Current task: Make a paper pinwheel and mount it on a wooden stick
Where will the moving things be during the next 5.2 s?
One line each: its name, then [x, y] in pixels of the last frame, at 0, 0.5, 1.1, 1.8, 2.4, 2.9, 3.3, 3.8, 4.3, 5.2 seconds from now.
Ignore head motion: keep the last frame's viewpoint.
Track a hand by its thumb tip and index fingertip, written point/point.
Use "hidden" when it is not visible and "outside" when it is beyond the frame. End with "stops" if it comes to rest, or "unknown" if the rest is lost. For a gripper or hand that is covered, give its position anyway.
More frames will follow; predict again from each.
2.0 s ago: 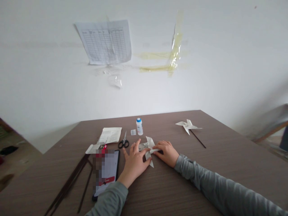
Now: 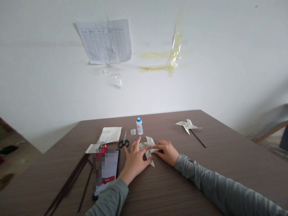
left hand: [149, 159]/[151, 148] [149, 159]/[151, 149] [149, 159]/[150, 150] [147, 158]/[147, 148] [147, 158]/[146, 148] [146, 159]/[147, 147] [145, 158]/[148, 146] [144, 157]/[146, 147] [142, 156]/[144, 148] [140, 155]/[143, 144]
right hand: [154, 151]/[150, 150] [154, 151]/[150, 150] [154, 150]/[151, 149] [156, 150]/[151, 148] [160, 148]/[155, 142] [160, 148]/[155, 142] [155, 148]/[148, 145] [153, 150]/[149, 149] [153, 150]/[148, 148] [154, 149]/[149, 146]

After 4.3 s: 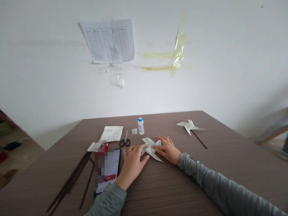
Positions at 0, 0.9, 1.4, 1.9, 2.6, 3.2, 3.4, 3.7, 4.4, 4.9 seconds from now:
small metal pin: hidden hidden hidden hidden hidden hidden hidden [108, 141] [146, 145] [151, 145]
left hand: [144, 156]/[146, 147] [142, 154]/[145, 143] [116, 143]/[120, 141] [102, 142]/[103, 147] [103, 144]/[104, 148] [102, 143]/[105, 148] [103, 143]/[104, 147] [105, 141]/[107, 144] [142, 145]/[144, 148] [149, 146]/[151, 147]
right hand: [154, 150]/[149, 148] [156, 148]/[151, 145] [156, 148]/[151, 145] [157, 148]/[152, 146] [156, 148]/[152, 146] [156, 147]/[152, 145] [157, 147]/[153, 144] [157, 147]/[153, 144] [154, 144]/[151, 143] [150, 146]/[150, 147]

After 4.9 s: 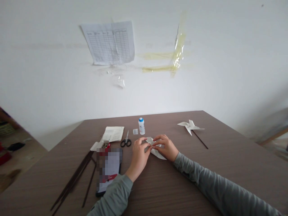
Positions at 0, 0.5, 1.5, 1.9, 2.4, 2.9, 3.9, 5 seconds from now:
left hand: [149, 146]/[152, 147] [149, 146]/[152, 147] [146, 145]/[151, 145] [143, 146]/[145, 145] [145, 146]/[146, 148] [145, 145]/[147, 145] [150, 148]/[150, 147] [151, 150]/[152, 148]
right hand: [150, 146]/[151, 147] [152, 146]/[152, 147] [152, 146]/[152, 147] [155, 146]/[155, 147] [154, 146]/[156, 147] [156, 146]/[156, 146] [154, 148]/[155, 149] [154, 147]/[154, 148]

